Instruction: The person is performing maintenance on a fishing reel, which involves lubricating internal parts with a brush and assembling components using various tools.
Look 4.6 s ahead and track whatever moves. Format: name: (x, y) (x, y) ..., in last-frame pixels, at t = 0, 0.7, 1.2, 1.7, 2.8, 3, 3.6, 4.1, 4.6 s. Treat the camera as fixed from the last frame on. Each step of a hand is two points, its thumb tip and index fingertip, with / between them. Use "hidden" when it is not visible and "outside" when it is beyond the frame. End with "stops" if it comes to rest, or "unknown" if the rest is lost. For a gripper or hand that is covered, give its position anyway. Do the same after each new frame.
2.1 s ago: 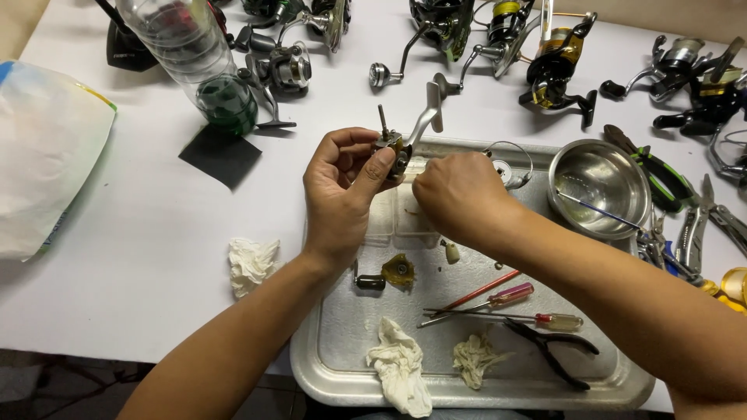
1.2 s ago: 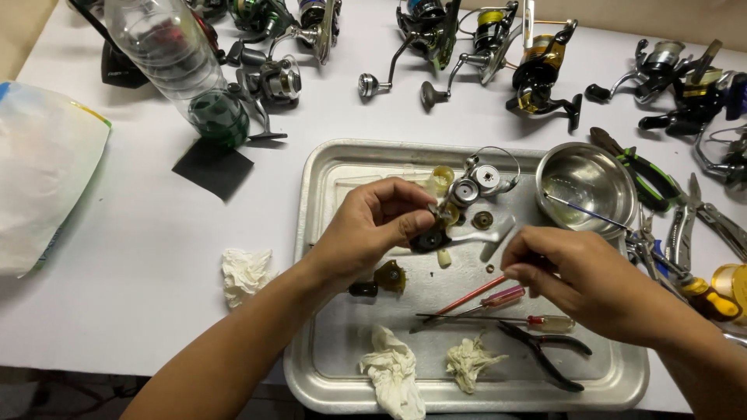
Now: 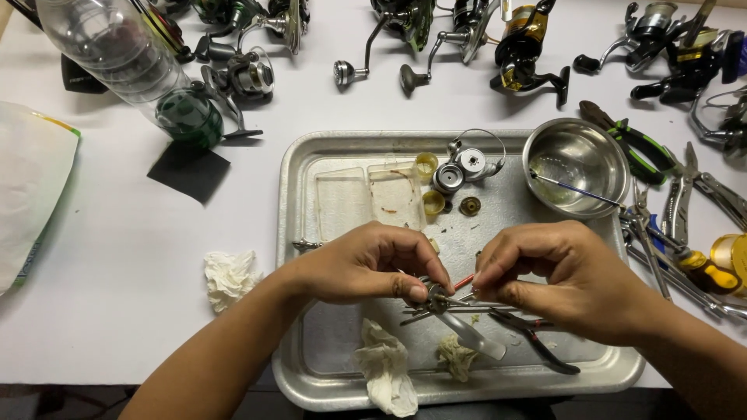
fishing reel body with silver foot: (438, 301) (436, 307) (434, 307) (429, 304) (427, 283) (426, 282) (422, 289) stops
pink-handled screwdriver: (462, 301) (462, 301) (462, 301) (462, 301) (462, 301) (462, 299) (564, 272) (547, 262) (545, 266)
left hand: (425, 296)/(447, 284) (427, 303)/(436, 286) (427, 304)/(431, 289) (428, 300)/(436, 286) (427, 274)/(438, 263) (427, 275)/(437, 263) (427, 281)/(437, 268) stops
right hand: (484, 294)/(483, 292) (456, 290)/(469, 277) (463, 286)/(467, 276) (452, 287)/(464, 270) (499, 289)/(494, 282) (479, 296)/(486, 282) (611, 273)/(597, 254) (597, 267)/(588, 245) (592, 270)/(584, 252)

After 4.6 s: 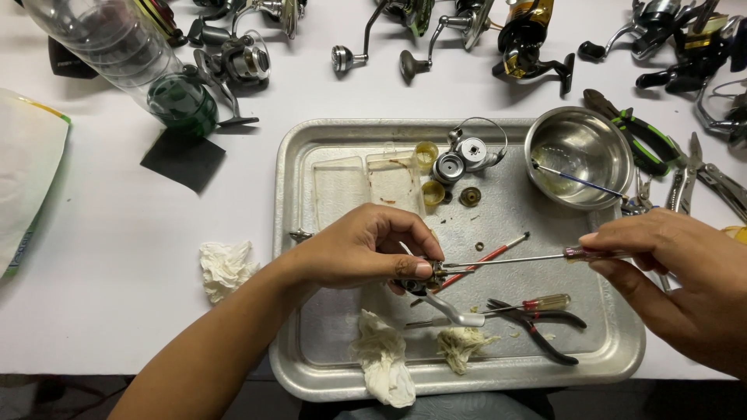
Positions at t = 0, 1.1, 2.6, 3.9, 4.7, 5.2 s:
fishing reel body with silver foot: (425, 279) (425, 276) (421, 279) (357, 149) (331, 133) (347, 150)
pink-handled screwdriver: (549, 257) (548, 265) (541, 261) (505, 290) (494, 293) (494, 293)
left hand: (428, 272)/(439, 260) (429, 270)/(439, 257) (430, 276)/(442, 263) (338, 138)/(330, 121) (343, 142)/(319, 128) (368, 164)/(339, 139)
right hand: (596, 261)/(588, 242) (583, 279)/(584, 248) (555, 274)/(565, 254) (513, 295)/(518, 289) (406, 207)/(412, 210) (408, 201)/(411, 202)

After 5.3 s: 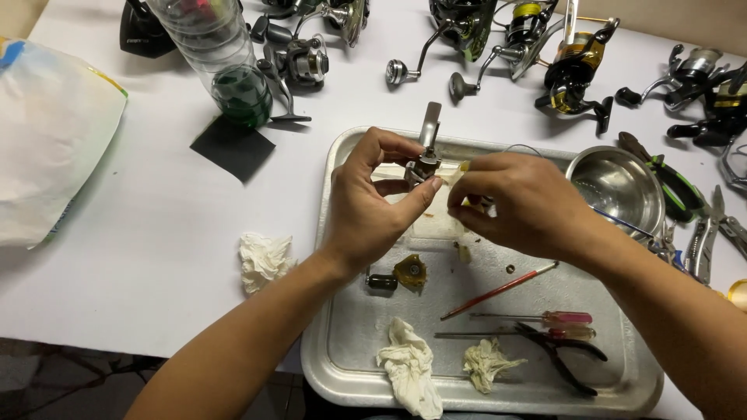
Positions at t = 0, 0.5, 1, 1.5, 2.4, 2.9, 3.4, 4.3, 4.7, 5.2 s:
fishing reel body with silver foot: (424, 163) (445, 187) (446, 192) (447, 194) (456, 196) (450, 206) (441, 217) (443, 237) stops
long screwdriver with clear yellow and red handle: (523, 334) (523, 334) (523, 334) (523, 334) (523, 334) (523, 334) (523, 334) (606, 260) (604, 260) (597, 256)
left hand: (440, 182)/(418, 154) (452, 206)/(444, 176) (454, 208)/(448, 178) (455, 208)/(447, 183) (459, 210)/(450, 183) (444, 205)/(445, 179) (444, 210)/(451, 191) (455, 222)/(458, 215) stops
right hand: (455, 208)/(456, 206) (468, 182)/(476, 177) (471, 189)/(474, 187) (460, 198)/(472, 193) (491, 198)/(494, 191) (568, 320)/(568, 316) (565, 343)/(564, 327) (673, 289)/(690, 267) (661, 288)/(687, 266) (649, 273)/(659, 256)

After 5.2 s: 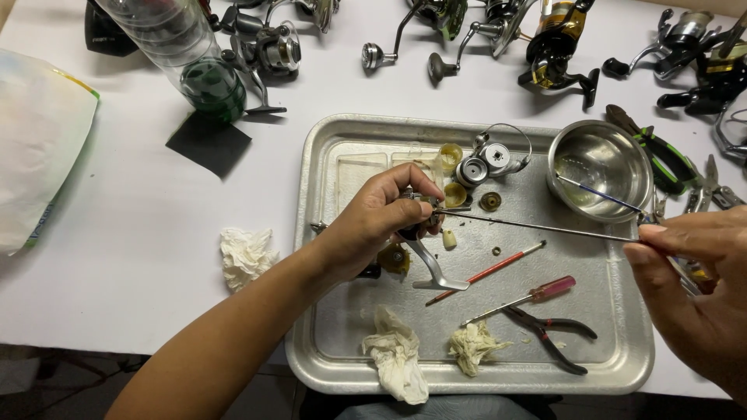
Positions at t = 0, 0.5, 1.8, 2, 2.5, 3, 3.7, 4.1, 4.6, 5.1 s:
long screwdriver with clear yellow and red handle: (578, 233) (577, 231) (582, 235) (582, 237) (585, 242) (586, 249) (584, 243) (594, 241) stops
left hand: (429, 209)/(435, 200) (429, 208)/(435, 201) (435, 222)/(446, 213) (434, 224)/(447, 215) (440, 227)/(450, 218) (443, 230)/(451, 222) (442, 223)/(438, 217) (437, 224)/(441, 216) (435, 227)/(440, 216) (436, 231)/(442, 220)
right hand: (632, 248)/(643, 231) (631, 248)/(649, 229) (614, 258)/(631, 228) (619, 259)/(630, 231) (620, 262)/(626, 236) (631, 256)/(625, 247) (621, 261)/(625, 242) (636, 267)/(639, 239) (631, 266)/(646, 249) (627, 263)/(639, 251)

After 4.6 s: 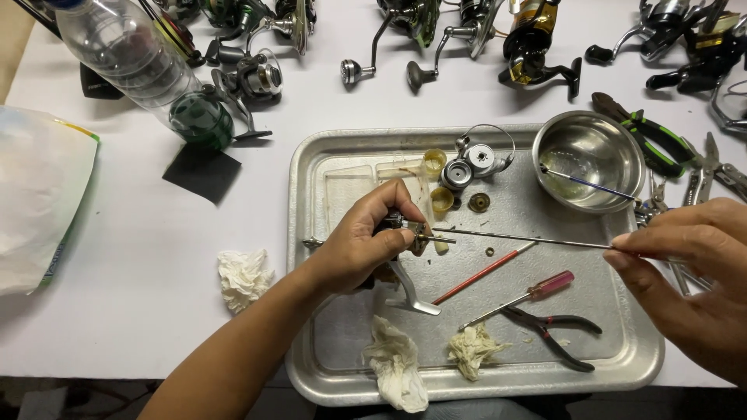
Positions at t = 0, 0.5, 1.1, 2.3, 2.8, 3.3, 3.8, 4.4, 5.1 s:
long screwdriver with clear yellow and red handle: (563, 243) (561, 243) (561, 250) (553, 254) (552, 250) (541, 262) (543, 260) (555, 252) (551, 260)
left hand: (409, 235)/(415, 224) (410, 240)/(418, 227) (413, 241)/(418, 229) (416, 246)/(419, 235) (418, 245)/(420, 236) (417, 243)/(419, 236) (418, 250)/(418, 244) (416, 233)/(417, 229) (413, 229)/(414, 226)
right hand: (609, 259)/(622, 240) (604, 256)/(614, 243) (614, 268)/(608, 247) (597, 271)/(594, 258) (581, 258)/(579, 249) (560, 264)/(555, 273) (560, 269)/(552, 261) (578, 261)/(561, 251) (566, 259)/(556, 257)

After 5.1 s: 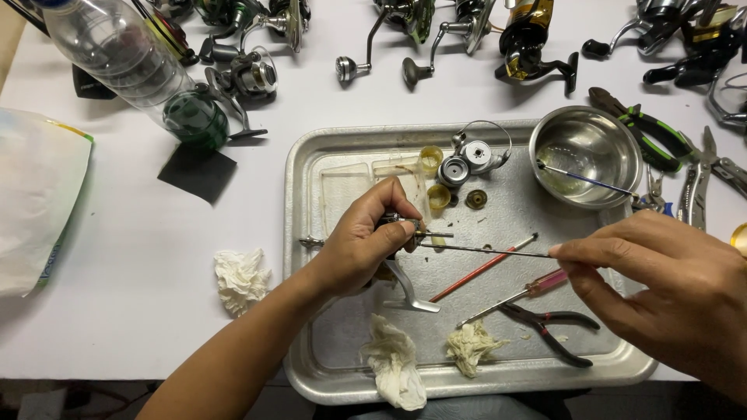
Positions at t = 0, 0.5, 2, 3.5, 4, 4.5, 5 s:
long screwdriver with clear yellow and red handle: (549, 255) (547, 255) (548, 246) (550, 258) (552, 259) (571, 259) (563, 248)
right hand: (563, 255)/(553, 252) (564, 254)/(555, 251) (582, 259)/(583, 236) (578, 264)/(569, 258) (578, 267)/(570, 259) (610, 260)/(597, 247) (604, 249)/(596, 236)

